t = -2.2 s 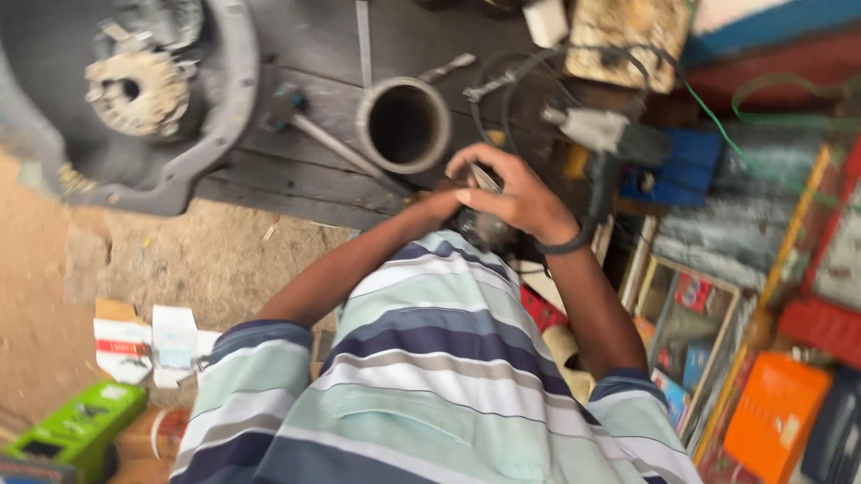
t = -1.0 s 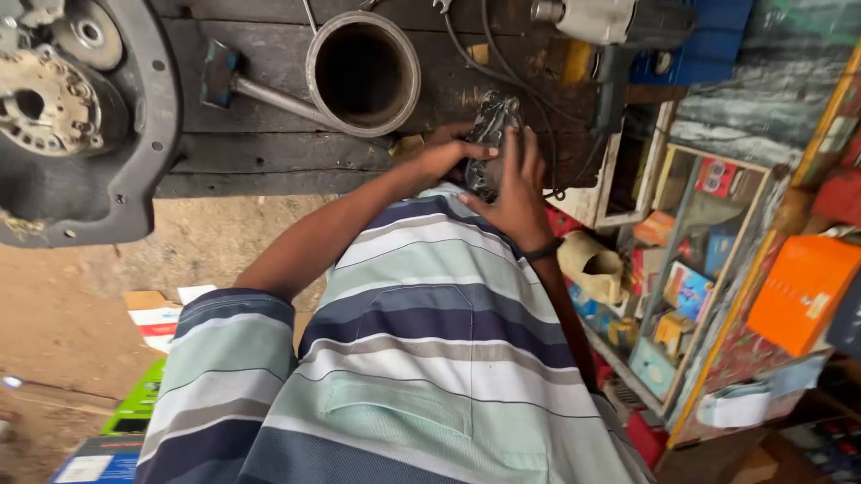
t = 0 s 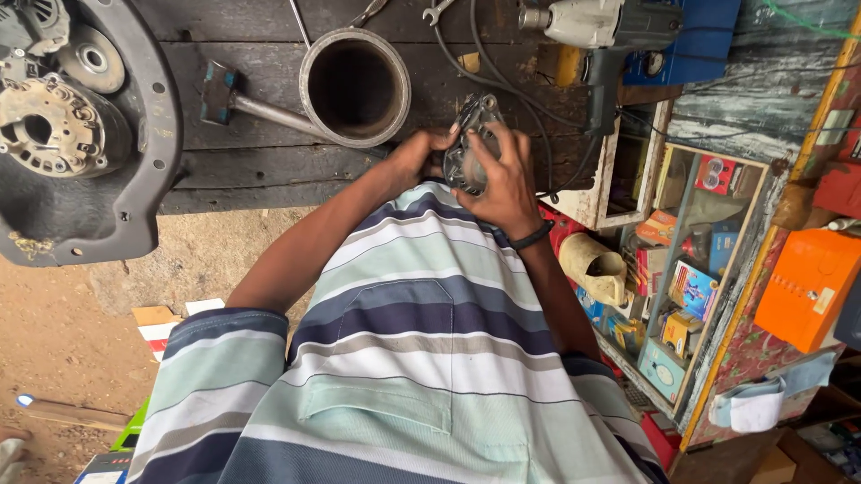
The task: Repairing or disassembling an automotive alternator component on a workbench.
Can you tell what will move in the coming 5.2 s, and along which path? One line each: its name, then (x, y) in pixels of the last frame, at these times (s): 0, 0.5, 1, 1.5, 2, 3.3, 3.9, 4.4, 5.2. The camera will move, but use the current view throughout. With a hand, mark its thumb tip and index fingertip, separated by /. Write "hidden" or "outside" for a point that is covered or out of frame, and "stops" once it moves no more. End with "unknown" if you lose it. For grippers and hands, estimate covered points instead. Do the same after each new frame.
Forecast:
alternator housing with fan and rotor: (472, 142) (472, 149) (477, 143) (477, 148) (476, 157) (490, 161) (504, 165) (500, 165) (476, 141)
left hand: (456, 127)/(469, 144) (462, 133)/(467, 146) (453, 111)/(455, 133) (457, 151)/(445, 126) (457, 165)/(452, 154) (488, 197)/(491, 116) (481, 209)/(505, 121) (475, 177)/(511, 154) (457, 160)/(457, 126)
right hand: (458, 194)/(469, 132) (448, 191)/(478, 137) (475, 190)/(503, 141) (456, 194)/(502, 149) (468, 199)/(499, 165) (509, 175)/(522, 166) (522, 163)/(516, 158) (526, 167)/(519, 161) (523, 173)/(508, 164)

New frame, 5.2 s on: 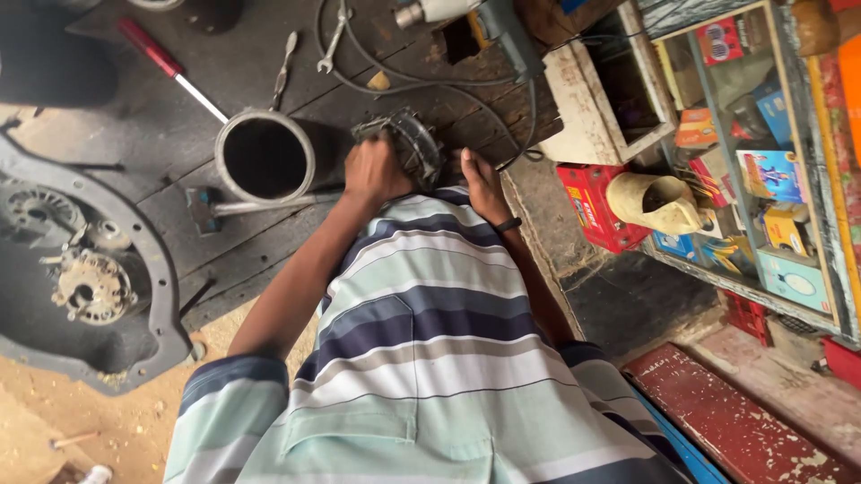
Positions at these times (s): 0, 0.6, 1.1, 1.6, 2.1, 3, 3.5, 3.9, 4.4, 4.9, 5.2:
alternator housing with fan and rotor: (408, 148) (387, 166) (400, 148) (386, 140) (378, 151) (374, 160) (375, 149) stops
small hammer with blue head: (242, 207) (242, 207) (242, 207) (242, 207) (242, 207) (242, 207) (242, 207) (242, 207) (242, 207) (255, 214) (288, 279)
left hand: (398, 173)/(383, 144) (395, 198)/(388, 164) (403, 182)/(387, 148) (392, 173)/(365, 133) (381, 187)/(349, 147) (355, 198)/(331, 160) (327, 218)/(323, 189) (243, 190)/(234, 178) (224, 127)/(214, 128) (256, 206)/(235, 221) (274, 281)/(291, 276)
right hand: (467, 152)/(459, 152) (433, 170)/(433, 156) (463, 154)/(462, 143) (459, 161)/(459, 152) (420, 163)/(419, 150) (295, 94)/(292, 89) (362, 105)/(358, 98) (432, 156)/(430, 149) (464, 165)/(463, 157) (372, 233)/(366, 220) (300, 262)/(305, 292)

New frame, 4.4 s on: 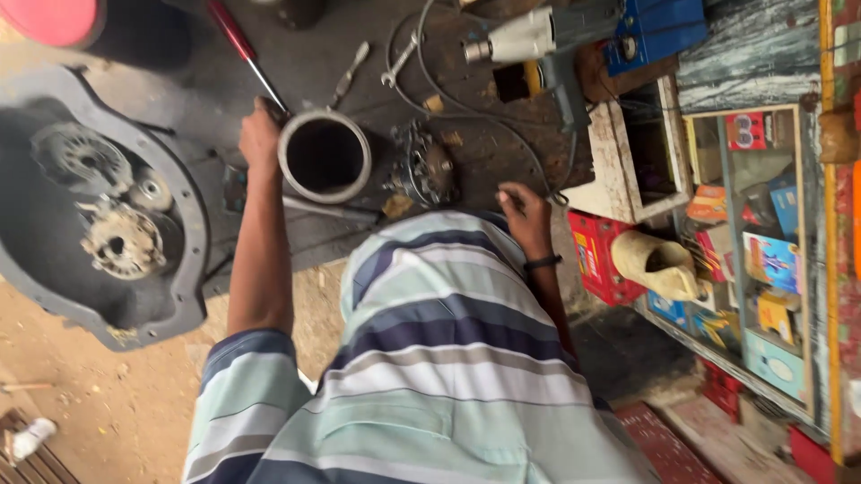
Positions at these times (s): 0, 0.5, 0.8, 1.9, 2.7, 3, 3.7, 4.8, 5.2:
alternator housing with fan and rotor: (422, 165) (422, 165) (422, 165) (431, 158) (443, 154) (437, 163) (429, 161) (476, 243) (499, 268)
small hammer with blue head: (296, 203) (291, 199) (316, 269) (470, 244) (484, 192) (518, 175) (555, 205) (481, 165) (481, 165)
left hand: (282, 112)/(271, 111) (292, 192)/(266, 202) (299, 268)/(315, 266) (426, 192)/(412, 147) (437, 187)/(426, 145) (426, 188)/(416, 149) (417, 205)/(410, 156) (455, 262)/(445, 224) (465, 295)/(485, 240)
right hand: (501, 194)/(502, 186) (408, 241)/(404, 228) (334, 255)/(331, 284) (466, 268)/(481, 249) (477, 209)/(487, 190) (501, 195)/(513, 188) (535, 222)/(550, 237) (545, 165)/(536, 155) (537, 316)/(522, 225)

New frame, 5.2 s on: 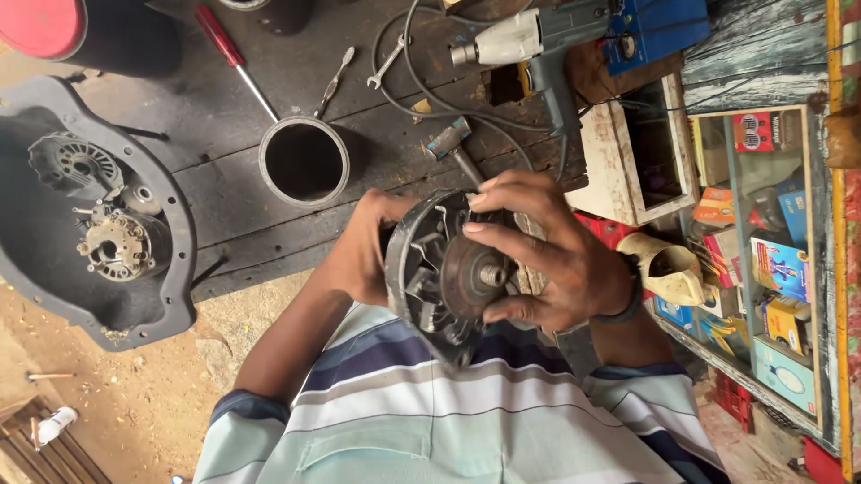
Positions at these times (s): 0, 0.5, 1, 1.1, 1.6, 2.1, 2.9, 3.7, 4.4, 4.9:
alternator housing with fan and rotor: (444, 277) (439, 311) (442, 285) (449, 287) (472, 277) (472, 279) (429, 292) (442, 291) (432, 280) (355, 298)
left hand: (421, 302)/(442, 246) (406, 333)/(438, 280) (426, 319)/(445, 266) (436, 322)/(449, 266) (465, 318)/(453, 266) (465, 326)/(446, 262) (427, 344)/(422, 271) (431, 325)/(424, 276) (426, 314)/(411, 265) (373, 325)/(343, 297)
right hand: (484, 326)/(469, 232) (461, 365)/(442, 244) (467, 291)/(440, 208) (480, 286)/(447, 211) (504, 321)/(485, 214) (516, 311)/(493, 221) (454, 358)/(498, 195) (484, 298)/(470, 201) (469, 209)/(429, 148) (292, 83)/(253, 82)

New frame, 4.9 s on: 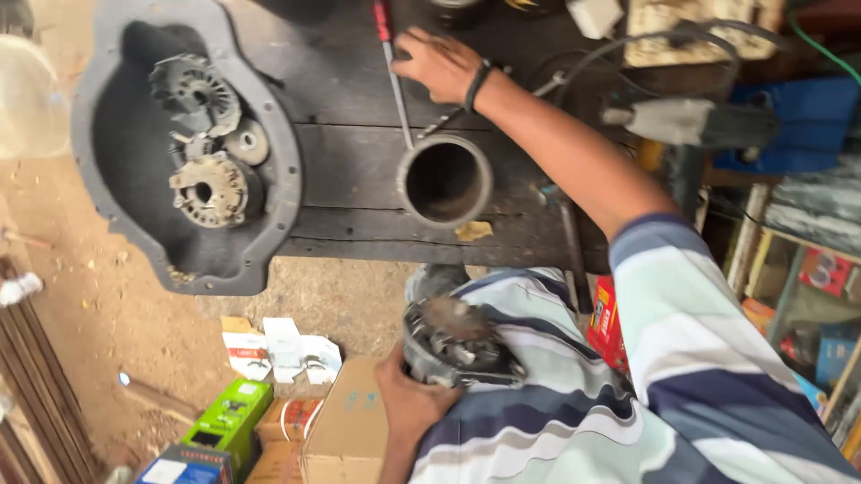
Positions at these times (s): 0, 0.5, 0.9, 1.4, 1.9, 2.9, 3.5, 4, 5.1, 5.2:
alternator housing with fan and rotor: (455, 343) (390, 344) (392, 290) (405, 257) (408, 267) (409, 264) (421, 281) (414, 270) (414, 248) (412, 246)
long red-handled screwdriver: (390, 60) (363, 59) (389, 91) (505, 334) (496, 349) (510, 317) (459, 334) (428, 283) (414, 207) (414, 207)
left hand: (469, 379)/(440, 336) (401, 358)/(382, 358) (398, 308)/(369, 299) (416, 276)/(391, 260) (422, 291)/(401, 272) (423, 294)/(422, 264) (418, 299)/(419, 286) (380, 221)/(399, 230) (414, 272)/(394, 221) (409, 286)/(407, 235)
right hand: (435, 86)/(398, 71) (364, 35)/(371, 36) (444, 81)/(435, 63) (540, 380)/(522, 336) (516, 382)/(499, 343) (516, 334)/(492, 306) (478, 376)/(461, 330) (444, 318)/(437, 280) (454, 303)/(454, 292) (412, 300)/(413, 275)

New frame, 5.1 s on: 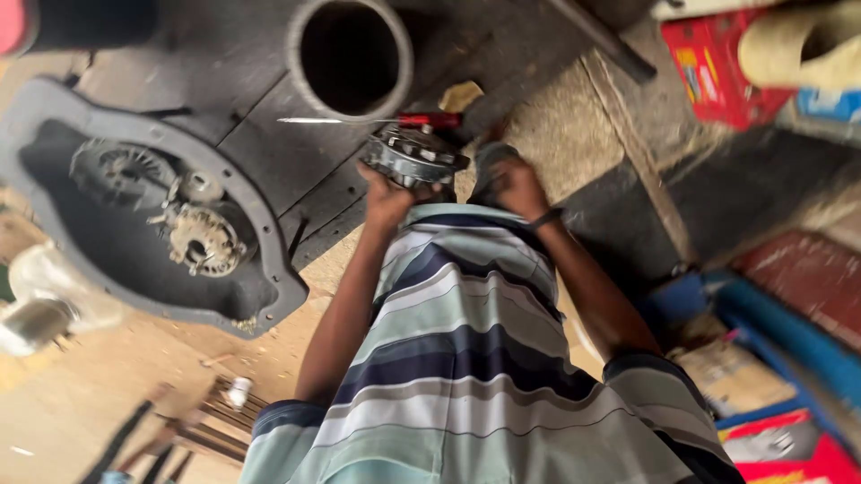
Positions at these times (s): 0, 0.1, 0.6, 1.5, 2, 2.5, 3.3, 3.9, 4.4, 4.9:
alternator housing with fan and rotor: (413, 156) (410, 156) (413, 137) (425, 154) (423, 156) (424, 152) (419, 152) (416, 154) (409, 166) (410, 166)
wooden drawer full of tools: hidden hidden (425, 169) (443, 194) (450, 211) (451, 209) (448, 207) (459, 216) (450, 200) (450, 197)
left hand: (426, 177)/(380, 146) (434, 194)/(400, 150) (407, 163)/(391, 152) (436, 188)/(362, 151) (437, 195)/(362, 157) (438, 191)/(363, 153) (433, 182)/(358, 144) (436, 183)/(363, 150) (434, 191)/(361, 152) (434, 194)/(360, 156)
right hand: (502, 180)/(493, 169) (460, 206)/(442, 183) (395, 184)/(396, 183) (463, 252)/(461, 256) (457, 268)/(460, 263) (445, 274)/(439, 254) (464, 277)/(450, 260) (443, 293)/(435, 279) (408, 282)/(402, 274) (398, 285)/(396, 254)

